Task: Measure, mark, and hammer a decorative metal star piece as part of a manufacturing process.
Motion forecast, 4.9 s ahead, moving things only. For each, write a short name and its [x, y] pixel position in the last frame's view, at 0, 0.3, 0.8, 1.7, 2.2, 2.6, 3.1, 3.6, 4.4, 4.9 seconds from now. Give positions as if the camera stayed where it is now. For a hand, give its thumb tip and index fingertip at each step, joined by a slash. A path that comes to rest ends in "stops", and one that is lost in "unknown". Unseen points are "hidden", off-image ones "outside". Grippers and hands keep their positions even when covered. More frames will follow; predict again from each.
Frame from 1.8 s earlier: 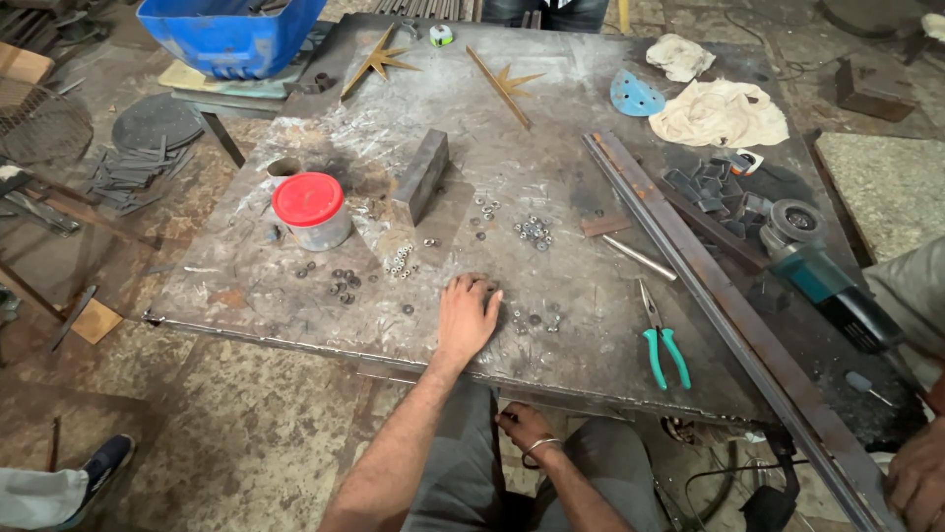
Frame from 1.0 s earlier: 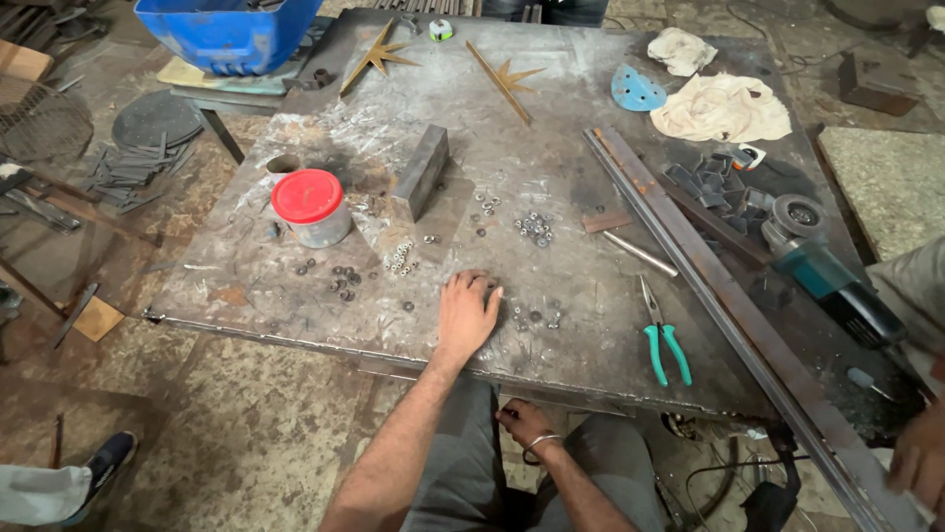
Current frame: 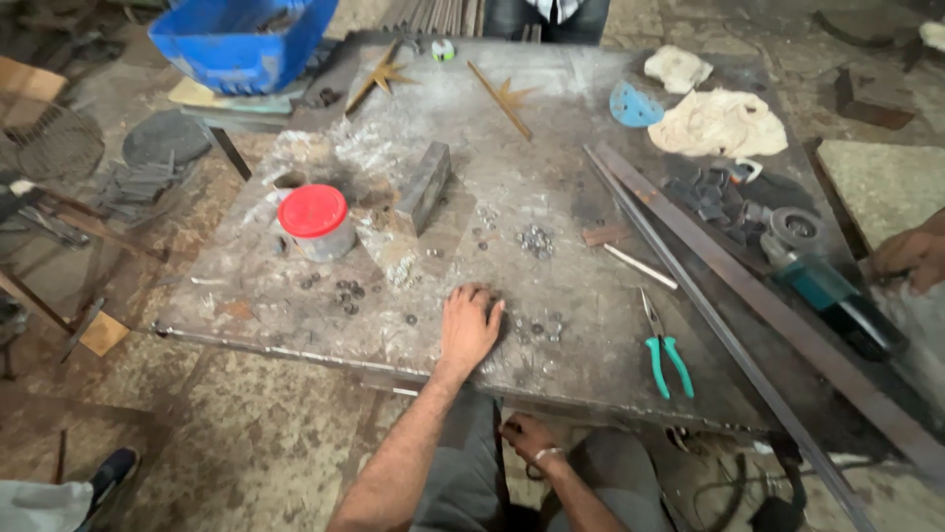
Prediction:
right hand: [499, 427]/[507, 433] [498, 422]/[504, 425] [498, 422]/[505, 426] [486, 438]/[494, 437] [476, 438]/[486, 437] [477, 439]/[485, 437] [476, 439]/[483, 439] [478, 446]/[486, 446] stops

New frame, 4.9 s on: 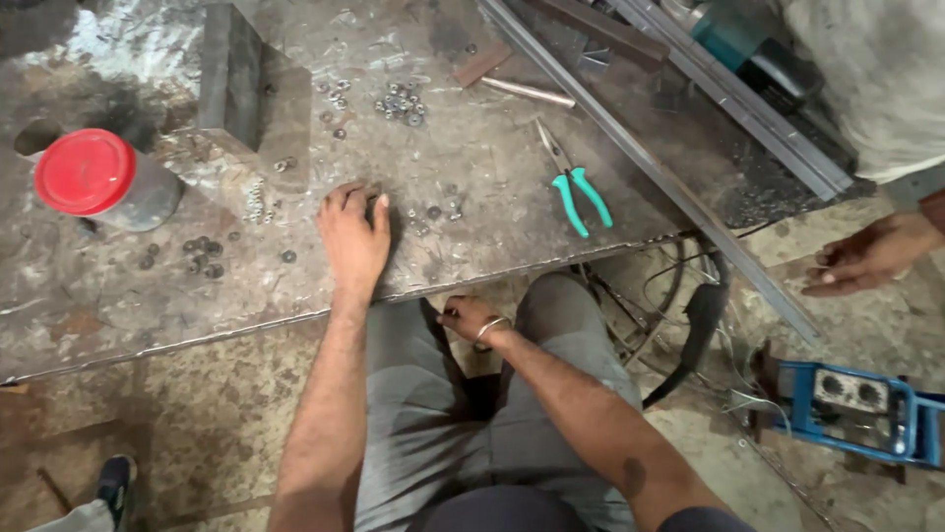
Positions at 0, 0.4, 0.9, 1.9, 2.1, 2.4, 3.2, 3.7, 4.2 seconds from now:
long grey steel bar: [638, 154] [638, 154] [638, 154] [640, 131] [642, 137] [627, 125] [616, 120] stops
left hand: [383, 202]/[372, 191] [383, 203]/[375, 194] [374, 192]/[364, 186] [372, 195]/[361, 185] [372, 197]/[362, 185] [382, 197]/[372, 183] [581, 279]/[581, 257] [746, 308]/[736, 278] [549, 41]/[519, 29]
right hand: [437, 321]/[447, 316] [446, 313]/[455, 303] [773, 300]/[740, 290] [830, 320]/[810, 315] [829, 314]/[825, 308] [815, 290]/[798, 279] [801, 281]/[793, 265] [784, 278]/[784, 268] [810, 270]/[808, 256]

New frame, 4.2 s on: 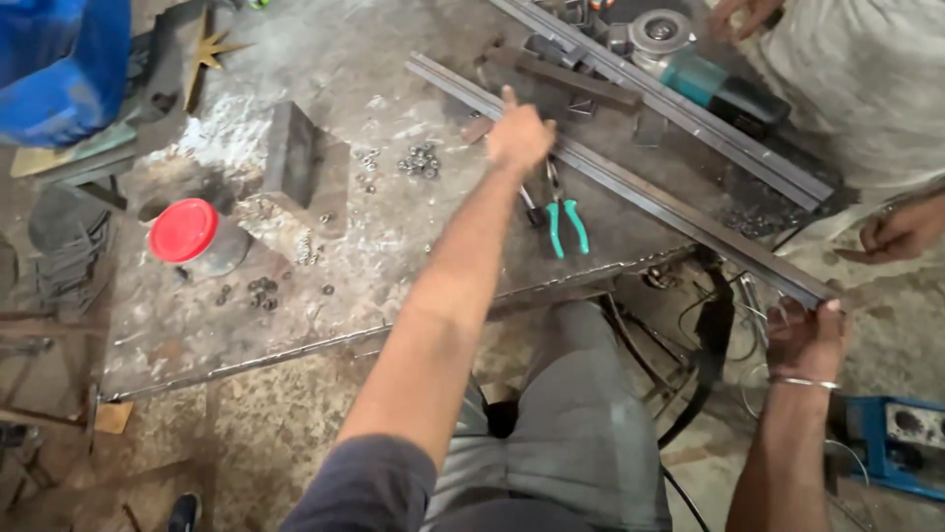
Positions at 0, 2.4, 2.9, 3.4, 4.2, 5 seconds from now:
long grey steel bar: [613, 176] [638, 139] [569, 169] stops
gold half-star metal piece: hidden hidden [4, 93] [4, 93] [300, 13] [286, 98]
right hand: [833, 300]/[832, 289] [914, 262]/[907, 264] [571, 330]/[580, 312] [476, 371]/[483, 352] stops

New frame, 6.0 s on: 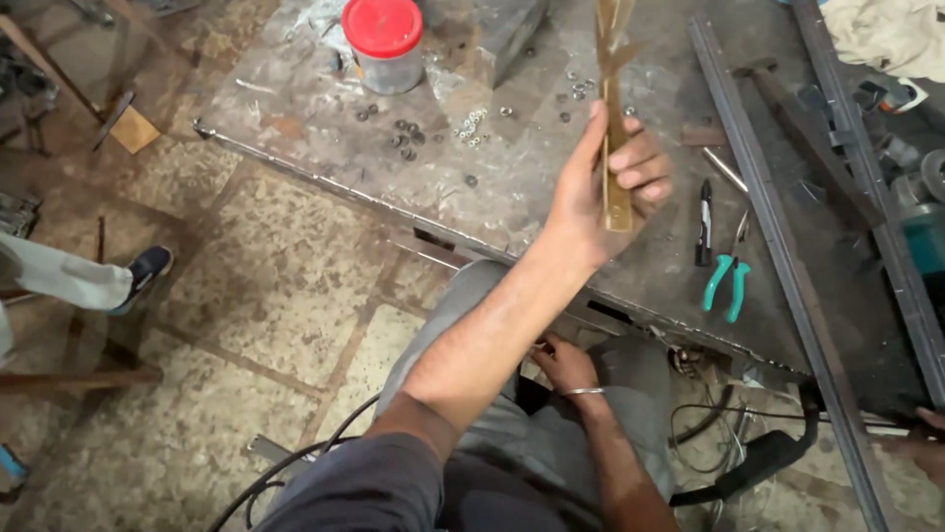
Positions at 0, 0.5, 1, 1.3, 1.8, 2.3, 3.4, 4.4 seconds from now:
gold half-star metal piece: [610, 59] [599, 65] [580, 71] [573, 78] [553, 76] [525, 76] [451, 109] [652, 269]
left hand: [594, 103]/[625, 131] [594, 96]/[628, 123] [585, 100]/[617, 127] [580, 105]/[614, 131] [574, 110]/[607, 133] [559, 126]/[599, 139] [543, 167]/[557, 170] [504, 224]/[535, 214]
right hand: [531, 352]/[537, 343] [531, 353]/[541, 350] [534, 353]/[543, 352] [534, 353]/[542, 349] [539, 348]/[545, 339] [669, 273]/[700, 249] [633, 259]/[644, 244] [767, 363]/[749, 359]

